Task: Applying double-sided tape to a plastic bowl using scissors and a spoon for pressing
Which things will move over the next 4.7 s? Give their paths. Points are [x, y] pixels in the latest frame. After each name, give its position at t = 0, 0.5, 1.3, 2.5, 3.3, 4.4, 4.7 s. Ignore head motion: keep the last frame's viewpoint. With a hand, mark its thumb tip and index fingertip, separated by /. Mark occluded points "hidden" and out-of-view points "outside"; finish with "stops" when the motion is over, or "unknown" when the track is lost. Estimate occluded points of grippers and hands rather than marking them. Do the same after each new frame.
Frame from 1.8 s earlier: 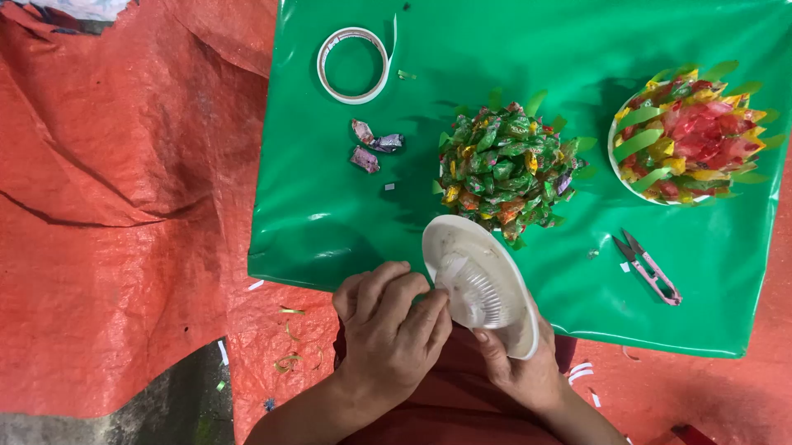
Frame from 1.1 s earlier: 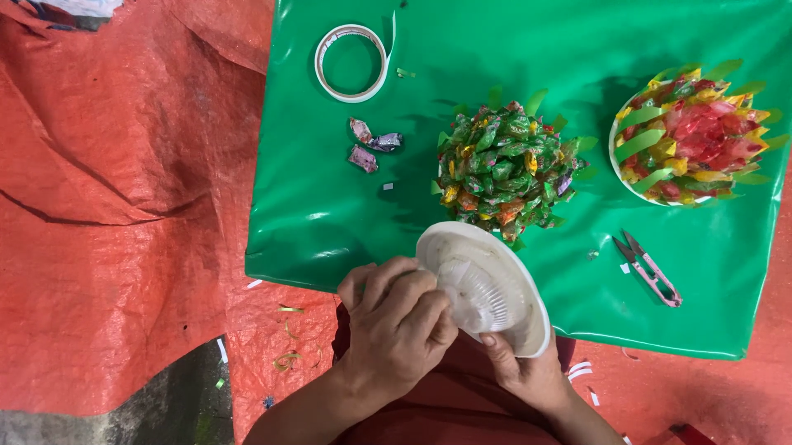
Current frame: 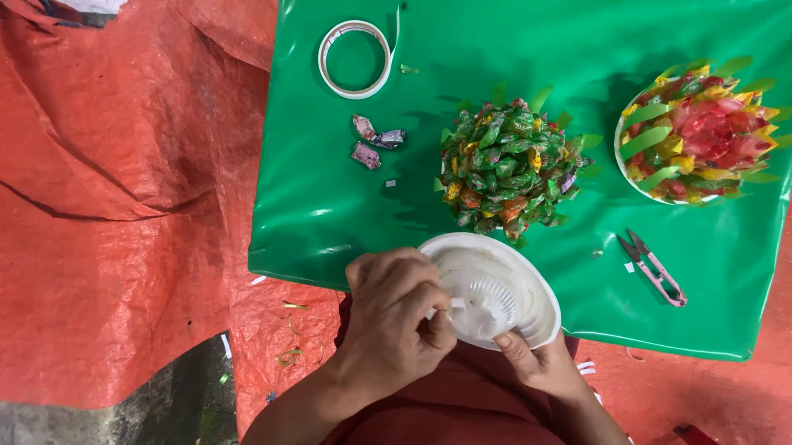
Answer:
white plastic bowl with clear cup attached: [489, 292] [488, 290] [460, 312] [370, 237] [363, 235] [368, 240] [370, 238]
left hand: [443, 307]/[441, 312] [458, 309]/[454, 319] [183, 327]/[173, 342] [378, 279]/[358, 214] [337, 243]/[341, 208] [323, 268]/[296, 238] [372, 266]/[348, 225]
right hand: [502, 335]/[501, 299] [503, 332]/[506, 286] [495, 340]/[480, 322] [421, 297]/[420, 248] [412, 289]/[407, 245] [428, 288]/[417, 264] [441, 299]/[428, 281]

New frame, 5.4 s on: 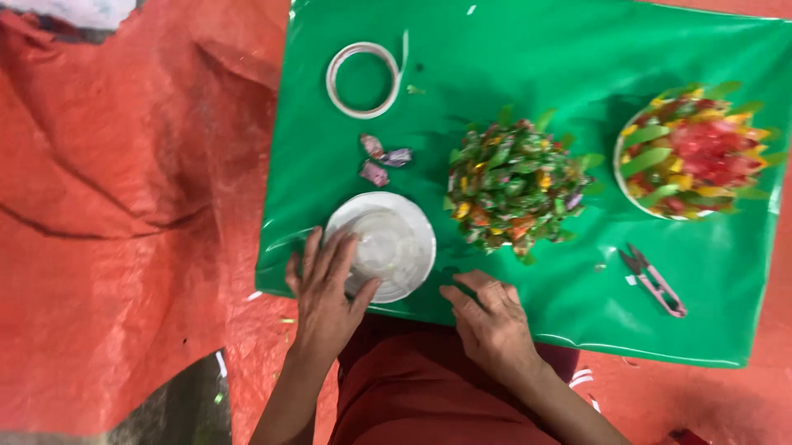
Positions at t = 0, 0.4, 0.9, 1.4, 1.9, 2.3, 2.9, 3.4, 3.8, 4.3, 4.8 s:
white plastic bowl with clear cup attached: [380, 247] [384, 250] [387, 246] [393, 251] [394, 251] [403, 261] stops
roll of white double-sided tape: [363, 80] [363, 80] [363, 80] [363, 80] [363, 80] [363, 80] [356, 76] [310, 318] [350, 365] [337, 355] [318, 365]
green candy arrangement: [515, 187] [514, 189] [527, 143] stops
left hand: [378, 280]/[355, 240] [395, 285]/[358, 235] [401, 271]/[360, 233] [418, 284]/[366, 237] [411, 269]/[372, 232] [402, 269]/[359, 228] [381, 106]/[371, 102] [303, 363]/[299, 358] [349, 399]/[348, 405] [348, 390]/[351, 392] [354, 373]/[347, 352]
right hand: [458, 306]/[445, 289] [480, 289]/[476, 261] [492, 251]/[496, 216] [470, 293]/[460, 275] [449, 301]/[434, 280] [474, 291]/[460, 272] [495, 288]/[476, 274] [486, 293]/[467, 278] [438, 338]/[419, 310] [436, 360]/[439, 368] [473, 334]/[466, 344]

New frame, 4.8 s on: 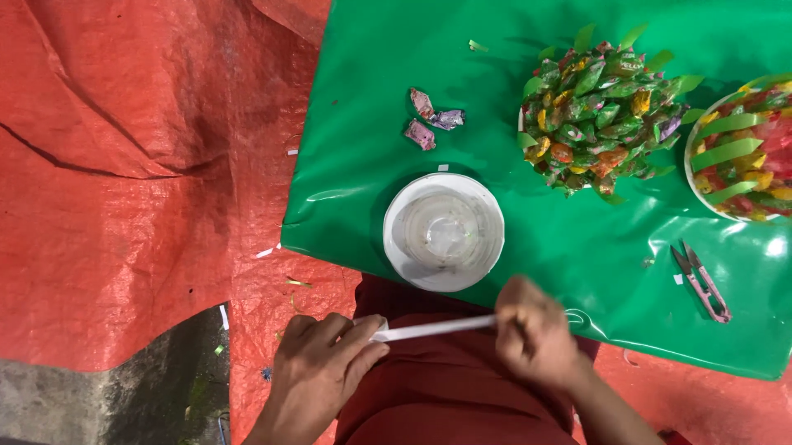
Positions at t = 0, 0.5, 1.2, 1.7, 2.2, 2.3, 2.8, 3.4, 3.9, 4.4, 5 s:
white plastic bowl with clear cup attached: [443, 232] [443, 232] [443, 232] [435, 230] [433, 231] [431, 232] [428, 236] [427, 239] [432, 246] [436, 242] [449, 242]
roll of white double-sided tape: [353, 331] [362, 303] [374, 297] [372, 292] [368, 292] [367, 291] [362, 289] [370, 291] [380, 299] [386, 307] [389, 300]
left hand: [386, 343]/[381, 321] [397, 300]/[400, 292] [402, 304]/[400, 298] [396, 303]/[395, 293] [391, 302]/[390, 290] [391, 302]/[389, 292] [379, 295]/[380, 289] [383, 296]/[393, 276] [392, 310]/[398, 301] [406, 304]/[408, 297] [411, 293]/[410, 292]
right hand: [510, 317]/[504, 327] [518, 239]/[508, 243] [496, 224]/[489, 227] [490, 205]/[475, 212] [462, 264]/[470, 229] [462, 263]/[468, 226] [463, 272]/[470, 243] [472, 272]/[464, 274] [491, 277]/[475, 272] [496, 271]/[483, 264] [499, 274]/[496, 264]

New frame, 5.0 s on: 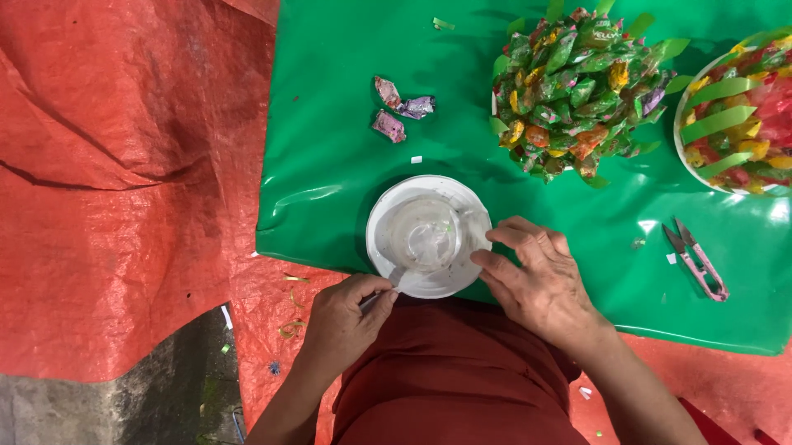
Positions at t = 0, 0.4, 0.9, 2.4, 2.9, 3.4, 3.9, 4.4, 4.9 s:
roll of white double-sided tape: [368, 302] [367, 301] [365, 302] [347, 291] [353, 296] [381, 306] [392, 307] [406, 301] [392, 312]
pink thread snips: [697, 261] [697, 261] [697, 261] [716, 251] [442, 306] [498, 300] [461, 307] [466, 295] [466, 300]
left hand: [393, 292]/[392, 290] [391, 292]/[392, 289] [387, 291]/[385, 285] [375, 285]/[374, 285] [378, 288]/[379, 293] [407, 308]/[409, 305] [417, 309]/[417, 309] [431, 305]/[432, 307] [421, 317]/[418, 326]
right hand: [481, 266]/[476, 257] [419, 269]/[403, 235] [437, 274]/[407, 233] [718, 256]/[720, 228] [434, 312]/[436, 295] [494, 320]/[495, 277] [455, 315]/[471, 296] [457, 293]/[473, 284] [464, 301]/[478, 290]

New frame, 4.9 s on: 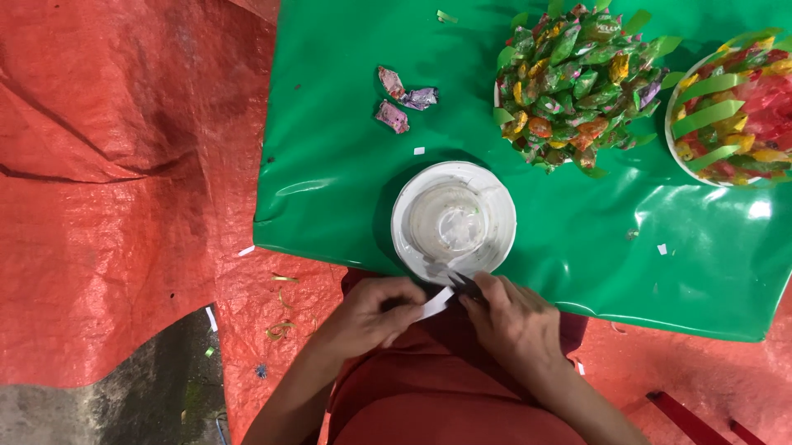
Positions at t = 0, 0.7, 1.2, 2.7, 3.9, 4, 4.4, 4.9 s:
roll of white double-sided tape: [395, 303] [309, 160] stops
pink thread snips: [470, 289] [665, 233] [685, 233] stops
left hand: [425, 308]/[421, 317] [360, 203]/[345, 177] [464, 257]/[436, 194] [467, 270]/[447, 185] [429, 279]/[471, 209] [437, 283]/[456, 204] [443, 259]/[444, 189] [446, 258]/[449, 186]
right hand: [465, 292]/[479, 280] [647, 243]/[687, 218] [485, 247]/[483, 236] [486, 255]/[491, 224] [485, 245]/[489, 213] [491, 244]/[499, 201] [487, 256]/[491, 204] [477, 263]/[500, 196]

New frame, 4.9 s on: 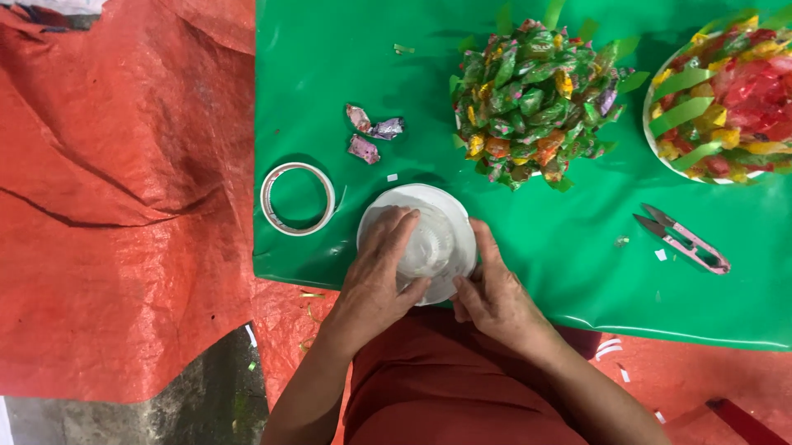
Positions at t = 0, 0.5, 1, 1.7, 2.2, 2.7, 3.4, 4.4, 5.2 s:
white plastic bowl with clear cup attached: [417, 244] [408, 247] [408, 251] [409, 245] [408, 249] [429, 296] [499, 274] [516, 263] [520, 255]
left hand: [426, 282]/[418, 214] [420, 290]/[415, 220] [409, 286]/[388, 229] [422, 308]/[419, 296] [376, 301]/[360, 283] [376, 291]/[407, 267] [455, 313]/[491, 254] [480, 280]/[505, 252] [517, 315]/[509, 259]
right hand: [457, 285]/[475, 217] [454, 284]/[468, 218] [455, 282]/[461, 220] [456, 281]/[465, 221] [461, 280]/[461, 227] [506, 284]/[473, 283] [492, 328]/[551, 297] [552, 306]/[575, 295] [550, 301]/[554, 302]

